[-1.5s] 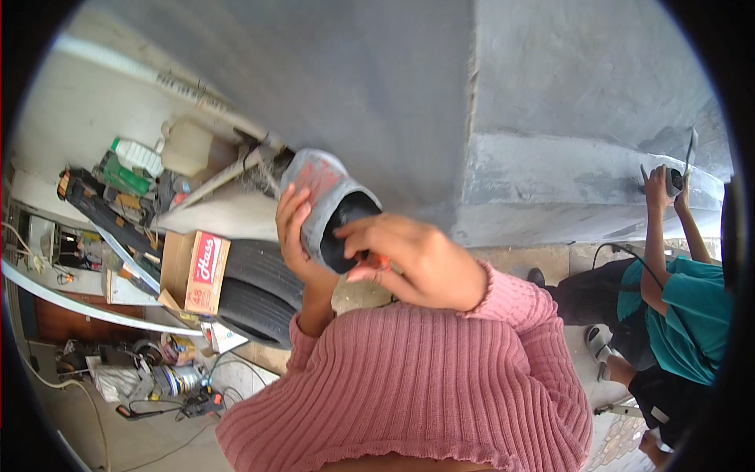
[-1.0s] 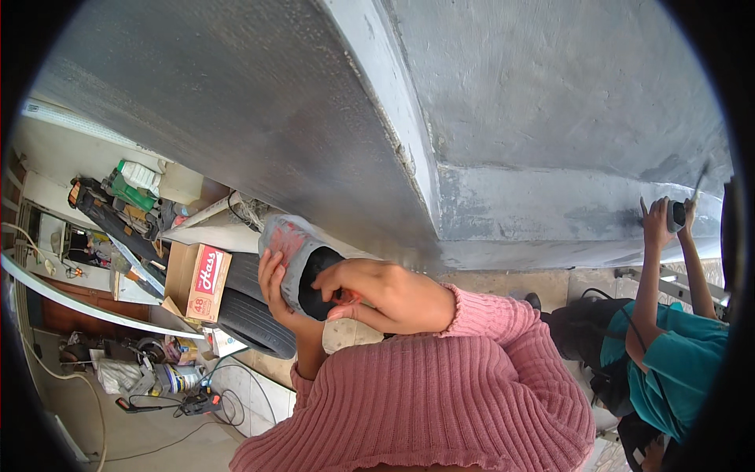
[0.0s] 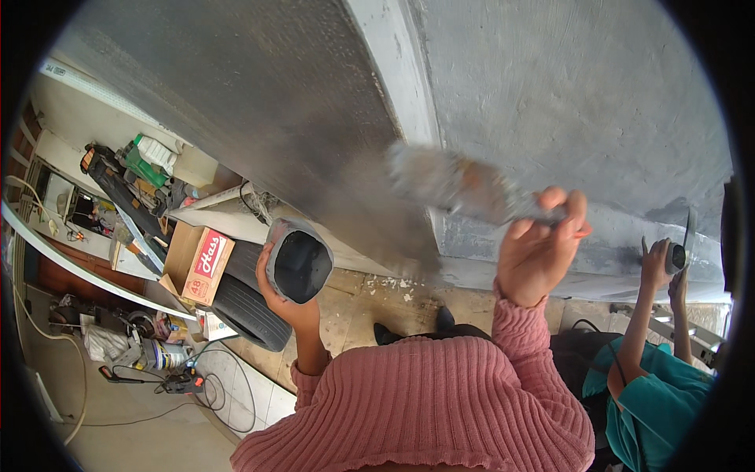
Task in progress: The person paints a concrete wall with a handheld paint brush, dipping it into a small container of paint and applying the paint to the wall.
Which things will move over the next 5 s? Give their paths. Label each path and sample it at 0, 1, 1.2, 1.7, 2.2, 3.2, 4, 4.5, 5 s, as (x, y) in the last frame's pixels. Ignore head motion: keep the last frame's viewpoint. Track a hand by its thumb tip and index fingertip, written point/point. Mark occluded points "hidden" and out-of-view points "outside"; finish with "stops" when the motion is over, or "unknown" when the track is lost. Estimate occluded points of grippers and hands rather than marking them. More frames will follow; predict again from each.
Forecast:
paint brush with orange-tipped handle: (484, 194) (512, 35) (490, 117) (486, 218) (544, 36) (503, 91) (499, 165) (496, 199) (527, 58)
right hand: (560, 225)/(560, 221) (589, 57)/(586, 74) (542, 120)/(548, 131) (507, 204)/(512, 204) (585, 52)/(565, 58) (567, 77)/(563, 85) (533, 149)/(546, 151) (526, 190)/(538, 194) (582, 70)/(580, 81)

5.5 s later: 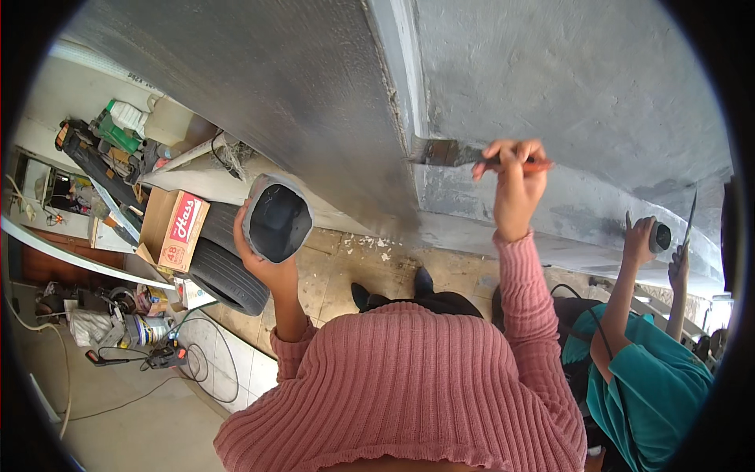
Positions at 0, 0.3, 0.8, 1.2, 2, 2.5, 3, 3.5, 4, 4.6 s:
gray plastic paint container: (273, 219) (272, 217) (271, 213) (270, 223) (265, 225) (250, 234) (257, 237) (268, 229) (258, 234) (275, 223)
paint brush with orange-tipped handle: (477, 156) (515, 5) (469, 177) (491, 98) (413, 125) (433, 208) (507, 10) (460, 189) (466, 156) (454, 188)
right hand: (507, 149)/(519, 155) (585, 20)/(585, 29) (496, 175)/(508, 182) (523, 95)/(549, 104) (416, 158)/(446, 198) (443, 221)/(459, 247) (587, 51)/(588, 54) (472, 174)/(481, 176) (496, 155)/(501, 157) (465, 179)/(472, 180)

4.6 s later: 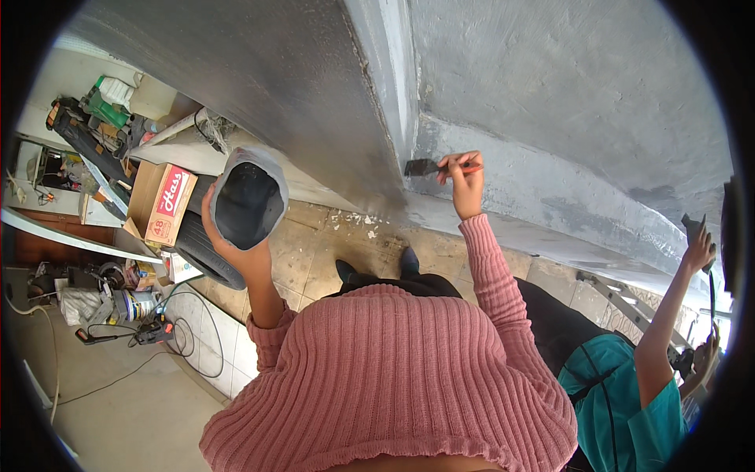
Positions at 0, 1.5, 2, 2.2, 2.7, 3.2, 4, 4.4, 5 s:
gray plastic paint container: (249, 198) (243, 203) (244, 202) (240, 204) (243, 202) (250, 198) (287, 191) (289, 186) (295, 186)
paint brush with orange-tipped handle: (441, 169) (441, 182) (458, 128) (443, 168) (455, 126) (443, 181) (325, 223) (321, 224) (371, 185)
left hand: (265, 207)/(209, 189) (263, 214)/(208, 196) (266, 212)/(211, 193) (261, 214)/(206, 197) (266, 214)/(210, 194) (269, 209)/(215, 190) (313, 207)/(268, 181) (314, 209)/(276, 182) unknown
right hand: (453, 160)/(460, 161) (457, 175)/(462, 177) (495, 138)/(501, 142) (467, 169)/(469, 172) (482, 129)/(491, 130) (456, 173)/(463, 173) (334, 233)/(346, 217) (304, 239)/(309, 218) (444, 134)/(414, 151)

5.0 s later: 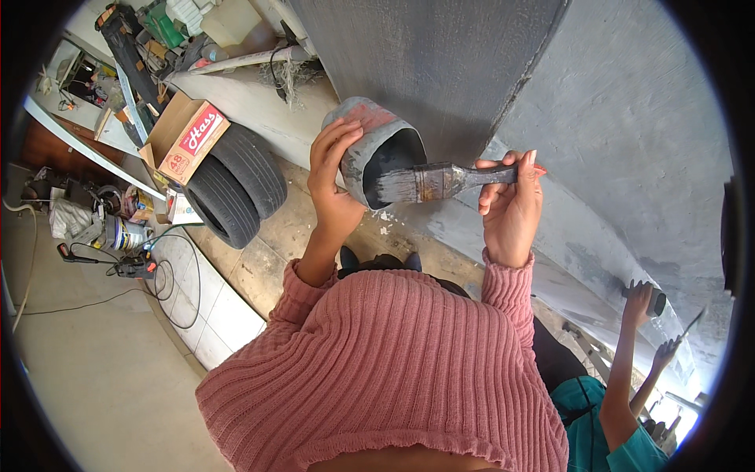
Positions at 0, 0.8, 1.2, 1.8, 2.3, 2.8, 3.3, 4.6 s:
gray plastic paint container: (387, 155) (392, 157) (395, 153) (385, 152) (345, 164) (347, 165) (353, 170) (353, 165)
paint brush with orange-tipped handle: (458, 179) (439, 192) (433, 204) (456, 180) (536, 185) (517, 158) (545, 121) (526, 137)
right hand: (537, 158)/(507, 163) (448, 187)/(443, 186) (427, 195)/(432, 184) (522, 150)/(494, 159) (573, 206)/(563, 205) (546, 173)/(539, 173) (587, 144)/(578, 145) (561, 155)/(553, 155)

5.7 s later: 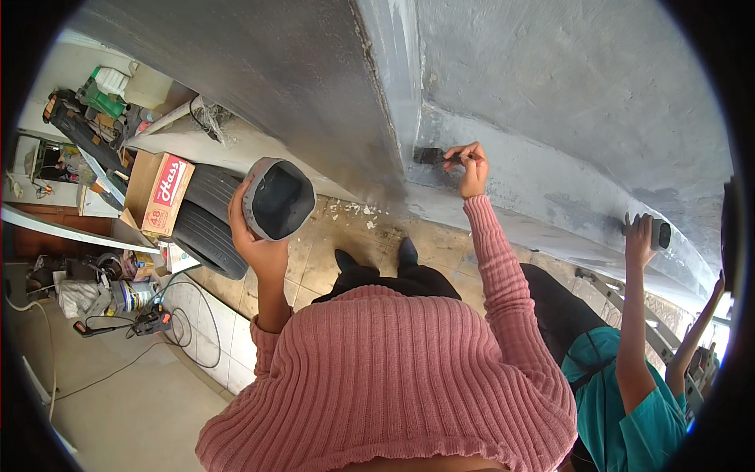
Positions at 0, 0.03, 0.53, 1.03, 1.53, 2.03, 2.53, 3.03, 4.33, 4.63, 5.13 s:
paint brush with orange-tipped handle: (446, 156) (446, 155) (452, 137) (457, 128) (453, 136) (447, 156) (441, 159) (444, 155) (447, 141) (472, 87) (446, 141)
right hand: (467, 151)/(464, 153) (468, 149)/(465, 151) (476, 134)/(473, 136) (482, 131)/(481, 131) (479, 140)/(476, 141) (473, 152)/(470, 153) (461, 155)/(458, 159) (464, 153)/(461, 156) (482, 139)/(478, 142) (538, 119)/(524, 118) (484, 133)/(479, 138)

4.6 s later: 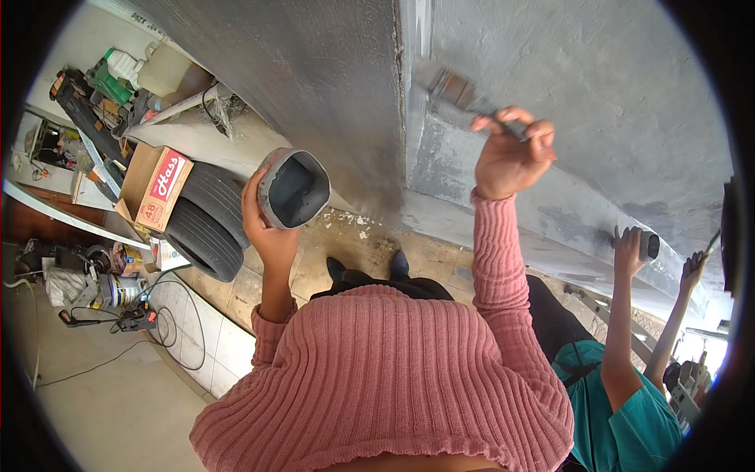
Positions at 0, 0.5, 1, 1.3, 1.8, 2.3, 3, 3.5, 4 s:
gray plastic paint container: (294, 189) (293, 186) (285, 189) (294, 179) (293, 181) (291, 182) (281, 190) (264, 203) (273, 191)
paint brush with orange-tipped handle: (478, 104) (449, 154) (481, 41) (476, 110) (479, 70) (516, 2) (474, 95) (494, 34) (468, 141)
left hand: (306, 202)/(263, 170) (305, 199)/(262, 168) (296, 201)/(255, 172) (304, 192)/(262, 161) (306, 193)/(262, 162) (305, 196)/(260, 166) (294, 203)/(248, 176) (280, 211)/(234, 187) (288, 203)/(243, 177)
right hand: (536, 135)/(523, 134) (485, 148)/(479, 153) (561, 75)/(543, 77) (523, 98)/(514, 107) (547, 96)/(532, 97) (613, 33)/(585, 22) (524, 76)/(512, 84) (600, 105)/(574, 89) (514, 137)/(504, 142)

